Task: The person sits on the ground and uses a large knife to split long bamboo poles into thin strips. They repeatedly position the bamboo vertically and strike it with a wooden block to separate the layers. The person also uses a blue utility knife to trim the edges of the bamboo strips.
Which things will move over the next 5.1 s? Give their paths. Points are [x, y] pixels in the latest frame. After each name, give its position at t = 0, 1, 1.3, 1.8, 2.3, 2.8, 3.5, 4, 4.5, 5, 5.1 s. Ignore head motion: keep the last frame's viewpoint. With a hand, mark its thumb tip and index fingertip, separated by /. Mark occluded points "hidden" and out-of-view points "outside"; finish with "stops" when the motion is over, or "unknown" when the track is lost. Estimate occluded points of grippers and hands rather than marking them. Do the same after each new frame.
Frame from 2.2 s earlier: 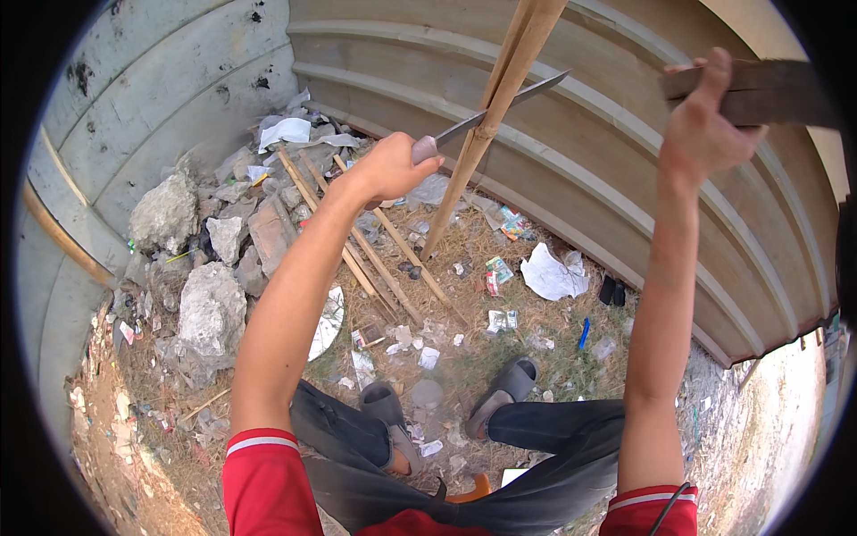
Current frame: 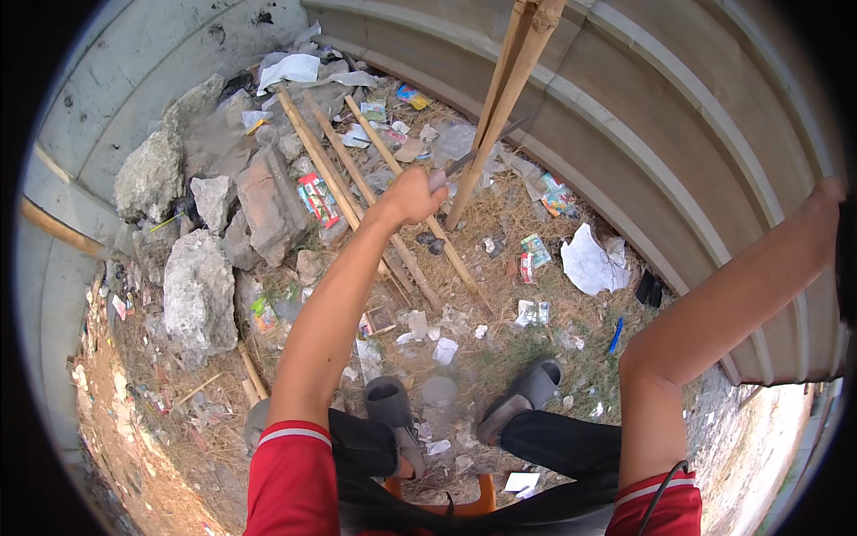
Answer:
large knife with a mauve handle: [463, 161] [445, 228] [443, 242] [402, 247] [315, 256] hidden hidden hidden hidden hidden hidden
dark wooden block: hidden [522, 183] [563, 224] [549, 287] stops
long split bamboo piece: [501, 107] [549, 143] [602, 196] [585, 216] [696, 215] [562, 131] [575, 80] [590, 75] [573, 66] [581, 61] [587, 63]
long half-round bamboo piece: [487, 105] [538, 123] [468, 111] [349, 154] stops
left hand: [449, 192]/[422, 198] [445, 249]/[430, 247] [440, 265]/[424, 273] [403, 277]/[396, 297] [333, 304]/[340, 322] outside unknown

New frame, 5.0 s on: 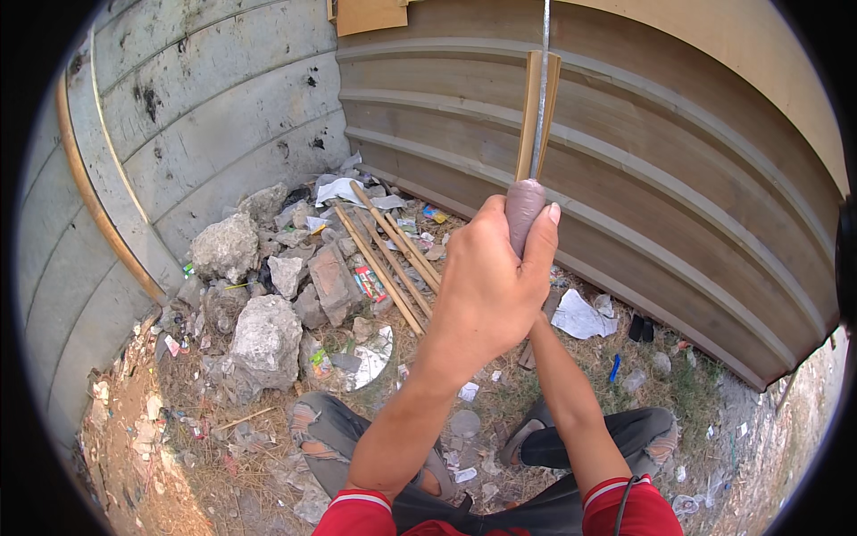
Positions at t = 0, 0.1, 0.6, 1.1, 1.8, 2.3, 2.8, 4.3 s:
large knife with a mauve handle: [537, 151] [541, 151] [540, 148] [537, 145] [554, 154] [534, 142] [447, 137] [489, 146]
dark wooden block: [542, 326] [542, 326] [542, 326] [542, 326] [542, 326] [542, 326] [543, 325] [561, 47]
long split bamboo piece: [525, 167] [528, 168] [523, 165] [520, 161] [527, 178] [517, 140] [523, 194] [517, 215]
left hand: [550, 209]/[532, 233] [553, 209]/[535, 234] [554, 203]/[534, 231] [553, 199]/[532, 229] [577, 208]/[546, 231] [557, 186]/[538, 228] [445, 154]/[448, 191] [505, 188]/[492, 227]
right hand: [495, 282]/[498, 276] [496, 281]/[499, 274] [496, 281]/[497, 272] [494, 280]/[496, 272] [498, 284]/[502, 265] [506, 293]/[521, 262] [521, 362]/[543, 353] [617, 94]/[627, 81]

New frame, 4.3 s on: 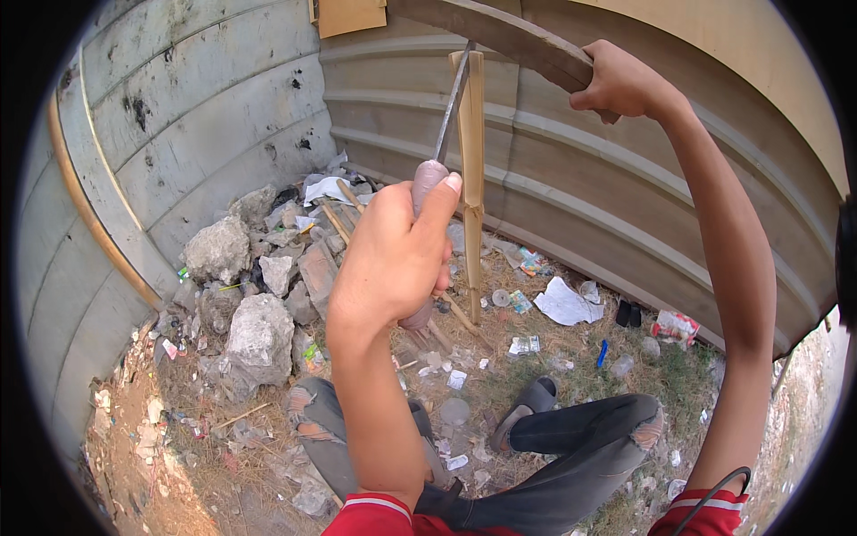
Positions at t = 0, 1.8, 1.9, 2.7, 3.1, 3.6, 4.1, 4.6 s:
large knife with a mauve handle: [443, 139] [460, 207] [464, 211] [457, 284] [463, 298] [461, 338] [474, 329] [480, 334]
dark wooden block: [516, 40] hidden hidden [543, 187] [598, 131] [506, 302] [567, 263] [537, 322]
long split bamboo piece: [473, 201] [495, 185] [502, 184] [506, 176] [508, 184] [583, 224] [537, 187] [538, 197]
left hand: [458, 177]/[452, 214] [446, 246]/[420, 271] [444, 248]/[417, 275] [461, 300]/[443, 319] [459, 317]/[445, 336] [457, 354]/[444, 363] [472, 345]/[463, 358] [478, 353]/[471, 370]

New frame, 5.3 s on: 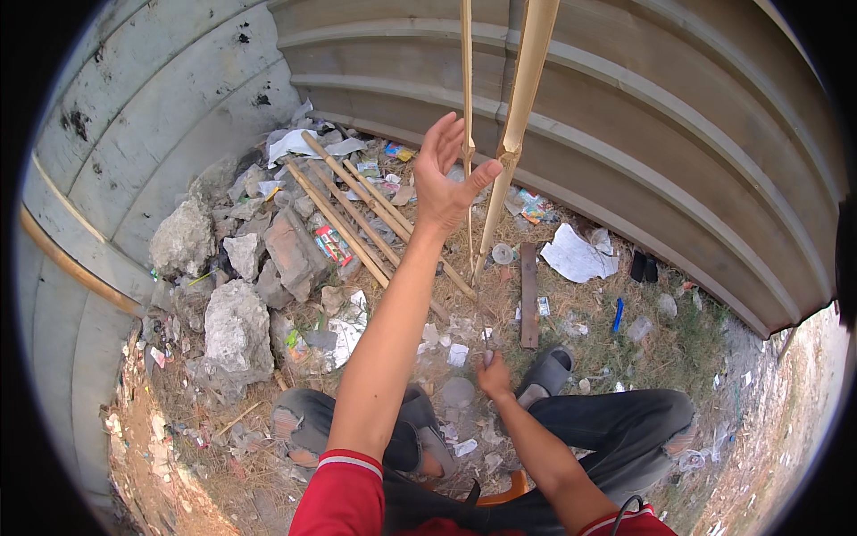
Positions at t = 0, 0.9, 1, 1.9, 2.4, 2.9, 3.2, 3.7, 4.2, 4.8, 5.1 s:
large knife with a mauve handle: [483, 330] [507, 336] [512, 337] [500, 340] [520, 329] [524, 313] [523, 290] [551, 279] [713, 273] [812, 177] [811, 227]
long split bamboo piece: [506, 158] [174, 246] [133, 314] [342, 223] [357, 231] stops
long half-round bamboo piece: [364, 196] [364, 196] [364, 196] [364, 196] [364, 196] [387, 186] [290, 92] [322, 318] [489, 283] [663, 248] [532, 176]
left hand: [491, 158]/[446, 120] [74, 197]/[73, 203] [43, 237]/[41, 235] [322, 174]/[294, 163] [413, 265]/[421, 253] [407, 225]/[415, 208] [264, 53]/[248, 45] [76, 336]/[79, 304] [170, 312]/[154, 309] [568, 223]/[585, 136] [522, 188]/[511, 136]
right hand: [477, 361]/[491, 354] [499, 368]/[508, 368] [505, 369]/[513, 369] [491, 375]/[498, 376] [503, 362]/[508, 364] [505, 348]/[507, 348] [498, 329]/[501, 329] [518, 281]/[514, 289] [672, 238]/[671, 240] [707, 137]/[730, 168] [735, 264]/[739, 246]

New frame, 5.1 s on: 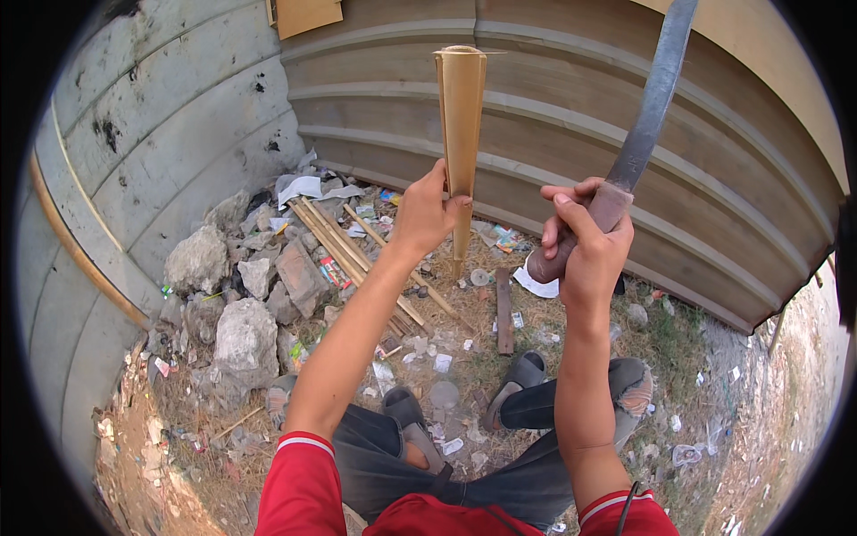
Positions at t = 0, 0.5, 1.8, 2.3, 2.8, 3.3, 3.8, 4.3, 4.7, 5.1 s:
large knife with a mauve handle: [632, 158] [504, 181] [472, 200] [468, 199] [465, 199] [464, 199] [439, 194] [395, 194] [331, 173] [323, 171]
long half-round bamboo piece: [461, 181] [443, 179] [443, 186] [442, 185] [440, 187] [439, 186] [424, 180] [382, 165] [370, 173] [368, 166]
left hand: [466, 197]/[456, 165] [448, 200]/[438, 182] [445, 205]/[435, 187] [444, 204]/[434, 187] [442, 205]/[432, 187] [441, 205]/[431, 187] [425, 209]/[396, 177] [437, 303]/[427, 260] [341, 278]/[387, 271] [347, 281]/[380, 292]
right hand: [567, 193]/[579, 187] [489, 247]/[520, 165] [457, 260]/[482, 187] [453, 258]/[478, 186] [450, 260]/[474, 190] [449, 259]/[474, 186] [433, 255]/[453, 178] [398, 245]/[414, 186] [510, 254]/[520, 249] [491, 354]/[511, 342]

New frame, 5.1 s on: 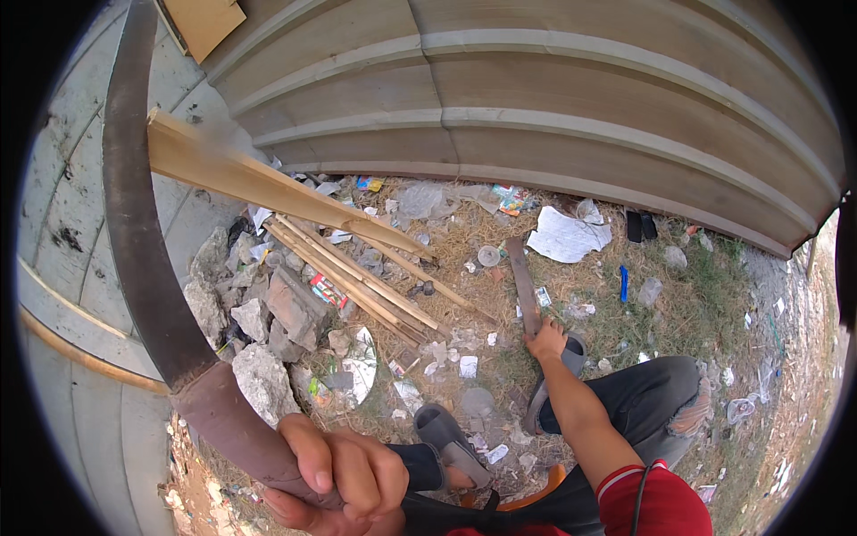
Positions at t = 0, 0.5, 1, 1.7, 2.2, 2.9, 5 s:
large knife with a mauve handle: [161, 315] [299, 310] [318, 331] [250, 385] [240, 349] [253, 213] [322, 159]
dark wooden block: [524, 288] [533, 291] [587, 107] hidden hidden hidden hidden
long half-round bamboo piece: [288, 197] [251, 211] [271, 290] [230, 377] [234, 331] [332, 224] [362, 148]
left hand: [256, 483]/[313, 465] [370, 494]/[431, 451] [418, 485]/[460, 457] [364, 528]/[423, 507] [317, 487]/[371, 475] [250, 323]/[245, 305] [299, 223]/[294, 223]
right hand: [527, 337]/[548, 319] [544, 299]/[539, 300] [556, 152]/[549, 138] [547, 10]/outside unknown

